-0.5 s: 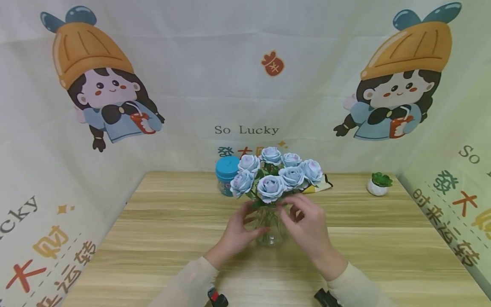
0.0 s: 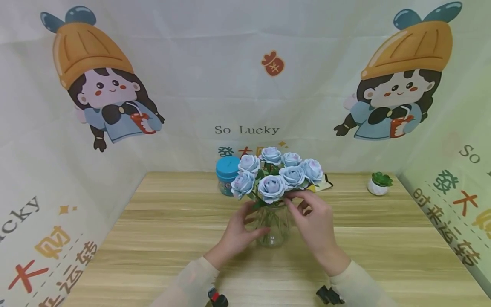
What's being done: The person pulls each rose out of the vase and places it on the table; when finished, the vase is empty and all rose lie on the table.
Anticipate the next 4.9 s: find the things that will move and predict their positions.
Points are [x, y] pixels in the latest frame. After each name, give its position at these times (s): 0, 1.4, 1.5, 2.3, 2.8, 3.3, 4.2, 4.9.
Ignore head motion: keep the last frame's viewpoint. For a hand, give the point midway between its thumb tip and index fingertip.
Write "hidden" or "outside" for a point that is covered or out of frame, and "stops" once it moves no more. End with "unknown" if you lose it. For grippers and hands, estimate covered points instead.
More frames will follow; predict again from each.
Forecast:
pale blue rose: [271, 188] [272, 187] [273, 185] [285, 175] [300, 163] [311, 153] [339, 135] [371, 118]
right hand: [276, 195] [269, 197] [269, 195] [275, 188] [283, 177] [293, 170] [310, 157] [336, 144]

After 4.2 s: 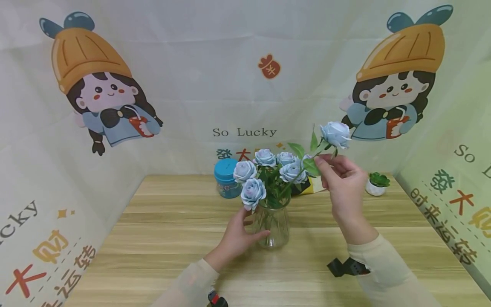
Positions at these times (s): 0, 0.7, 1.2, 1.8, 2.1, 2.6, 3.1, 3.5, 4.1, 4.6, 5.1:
pale blue rose: [335, 136] [366, 118] [404, 119] [392, 146] [385, 161] [390, 184] [391, 197] [386, 207] [383, 212] [373, 212] [373, 212]
right hand: [307, 158] [332, 144] [362, 144] [365, 169] [368, 183] [378, 202] [380, 212] [378, 218] [375, 222] [370, 216] [346, 211]

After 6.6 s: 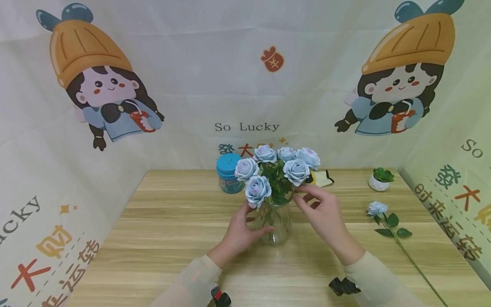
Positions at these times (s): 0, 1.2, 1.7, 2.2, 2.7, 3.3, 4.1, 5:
pale blue rose: [296, 171] [296, 166] [305, 157] [317, 148] [342, 134] [389, 107] [368, 151] [350, 197]
right hand: [284, 190] [279, 182] [285, 174] [295, 166] [313, 154] [347, 134] [351, 174] [345, 211]

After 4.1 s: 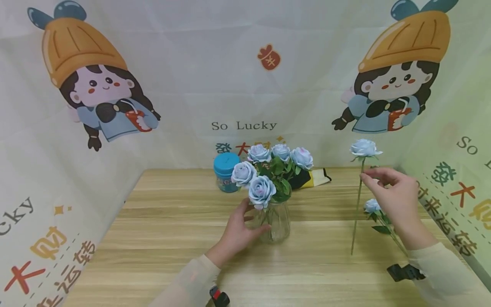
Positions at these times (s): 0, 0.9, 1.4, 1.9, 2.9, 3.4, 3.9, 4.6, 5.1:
pale blue rose: [365, 149] [347, 195] [345, 202] stops
pale blue rose: [302, 158] [302, 158] [302, 158] [302, 158] [302, 158] [302, 158] [302, 158] [307, 152] [320, 135]
right hand: [348, 173] [343, 209] [339, 214] [339, 216] [296, 189] [286, 178] [283, 177] [286, 171] [296, 158]

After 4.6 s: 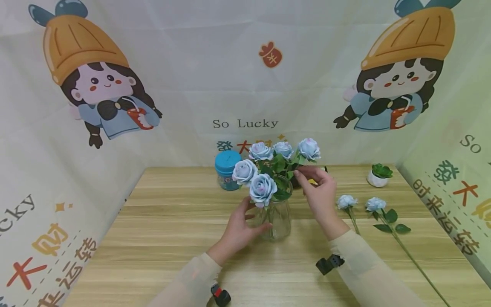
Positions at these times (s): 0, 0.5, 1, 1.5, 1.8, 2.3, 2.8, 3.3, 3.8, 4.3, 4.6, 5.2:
pale blue rose: [308, 150] [322, 133] [343, 119] [375, 104] [394, 101] [354, 135] [331, 171] [324, 193] [318, 198] stops
right hand: [287, 169] [298, 157] [313, 144] [337, 132] [351, 133] [335, 162] [325, 193] [320, 208] [314, 212] [311, 213] [311, 211] [283, 201]

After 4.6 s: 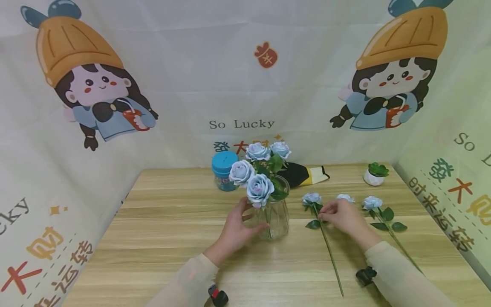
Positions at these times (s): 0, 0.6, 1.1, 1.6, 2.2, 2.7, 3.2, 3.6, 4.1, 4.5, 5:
pale blue rose: [260, 189] [260, 189] [260, 189] [260, 189] [260, 189] [260, 189] [259, 187] [258, 176] [256, 158] [253, 148] [263, 150]
left hand: [257, 206] [256, 205] [256, 205] [254, 204] [254, 211] [255, 198] [257, 198] [259, 191] [256, 179] [253, 171] [259, 172]
right hand: [308, 211] [280, 201] [268, 198] stops

